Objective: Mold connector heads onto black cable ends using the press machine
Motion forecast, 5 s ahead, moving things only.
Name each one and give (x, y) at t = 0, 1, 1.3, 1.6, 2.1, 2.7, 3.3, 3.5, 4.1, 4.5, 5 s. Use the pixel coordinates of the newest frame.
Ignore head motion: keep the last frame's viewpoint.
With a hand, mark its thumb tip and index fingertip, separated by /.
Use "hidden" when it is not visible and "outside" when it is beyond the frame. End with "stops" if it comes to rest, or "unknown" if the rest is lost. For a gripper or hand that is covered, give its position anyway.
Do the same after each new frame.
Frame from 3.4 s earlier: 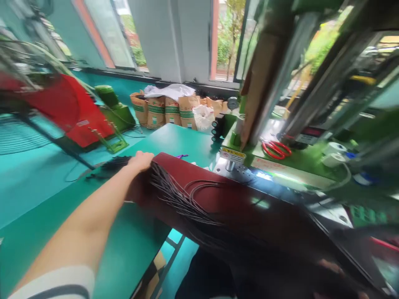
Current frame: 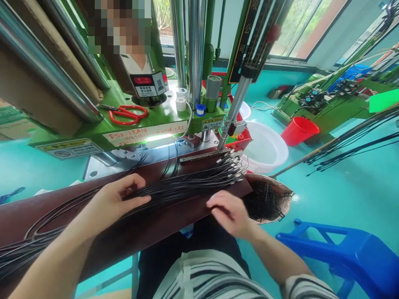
large bundle of black cables: (69, 237) (140, 206) (140, 206) (140, 206) (130, 202) (114, 221) stops
small bunch of black cables: hidden (214, 180) (212, 180) (214, 180) (204, 169) (212, 178) (210, 175) (210, 176) (215, 192) (208, 238) (203, 241)
left hand: (150, 196)/(142, 191) (209, 184)/(203, 189) (205, 179)/(202, 185) (207, 183)/(204, 185) (199, 171)/(194, 169) (206, 183)/(203, 181) (202, 179)/(199, 177) (202, 178)/(199, 177) (208, 200)/(204, 209) (211, 213)/(212, 214) (215, 195)/(217, 201)
right hand: (213, 211)/(205, 204) (241, 161)/(230, 156) (237, 167)/(231, 163) (239, 166)/(238, 164) (246, 164)/(246, 159) (243, 163)/(244, 164) (241, 169)/(236, 171) (236, 169)/(228, 169) (246, 165)/(230, 162) (197, 203)/(183, 198) (191, 178)/(180, 177)

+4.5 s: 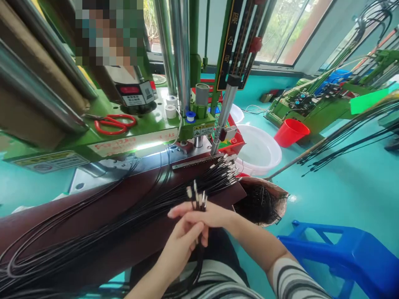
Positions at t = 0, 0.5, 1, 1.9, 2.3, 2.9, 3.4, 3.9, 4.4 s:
small bunch of black cables: (199, 249) (194, 252) (192, 244) (176, 256) (188, 249) (190, 246) (190, 243) (188, 245) (189, 238)
slotted metal jig bar: (195, 162) (195, 162) (195, 162) (199, 180) (202, 174) (206, 176) (205, 176) (204, 177) (203, 178)
left hand: (203, 222)/(205, 223) (206, 203)/(209, 209) (202, 195)/(201, 203) (186, 196)/(183, 201) (208, 197)/(205, 203) (205, 192)/(205, 197) (210, 191)/(205, 197) (198, 188)/(196, 190) (206, 190)/(200, 198)
right hand: (187, 212)/(174, 207) (180, 187)/(170, 186) (178, 190)/(170, 185) (208, 187)/(210, 189) (212, 184)/(204, 182) (212, 186)/(207, 181) (213, 187)/(208, 179) (213, 190)/(208, 181) (213, 191)/(207, 182)

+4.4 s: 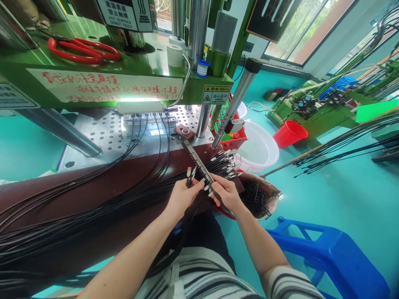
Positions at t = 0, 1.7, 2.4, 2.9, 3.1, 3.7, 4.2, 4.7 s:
small bunch of black cables: (185, 228) (186, 228) (185, 226) (185, 227) (186, 225) (188, 220) (185, 218) (185, 209)
slotted metal jig bar: (203, 169) (202, 172) (201, 169) (198, 172) (198, 171) (200, 173) (198, 170) (193, 165)
right hand: (212, 183)/(206, 173) (212, 186)/(206, 175) (213, 185)/(207, 175) (210, 188)/(204, 177) (209, 188)/(204, 176) (211, 188)/(204, 177) (209, 186)/(203, 174) (203, 170)/(199, 166)

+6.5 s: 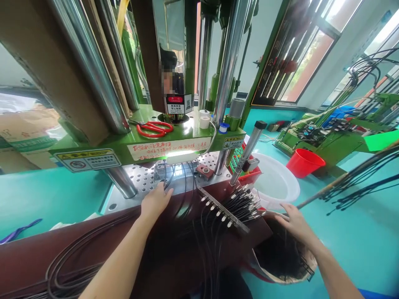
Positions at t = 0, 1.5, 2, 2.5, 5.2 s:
slotted metal jig bar: hidden hidden hidden (141, 207) (165, 196)
looped bunch of black cables: (106, 226) (97, 241) (95, 245) (94, 248) (29, 224)
left hand: (170, 189)/(164, 185) (177, 189)/(178, 192) (157, 244)/(162, 254) (143, 272)/(143, 292) unknown

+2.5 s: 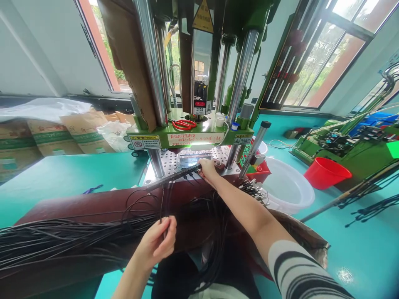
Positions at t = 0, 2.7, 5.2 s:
small bunch of black cables: (219, 237) (217, 233) (198, 190)
slotted metal jig bar: hidden (229, 190) (194, 157)
slotted metal jig bar: (173, 176) (189, 170) (189, 170)
looped bunch of black cables: (140, 202) (99, 185) (99, 185)
right hand: (199, 161)/(197, 163) (245, 209)/(238, 203) (202, 159)/(201, 157)

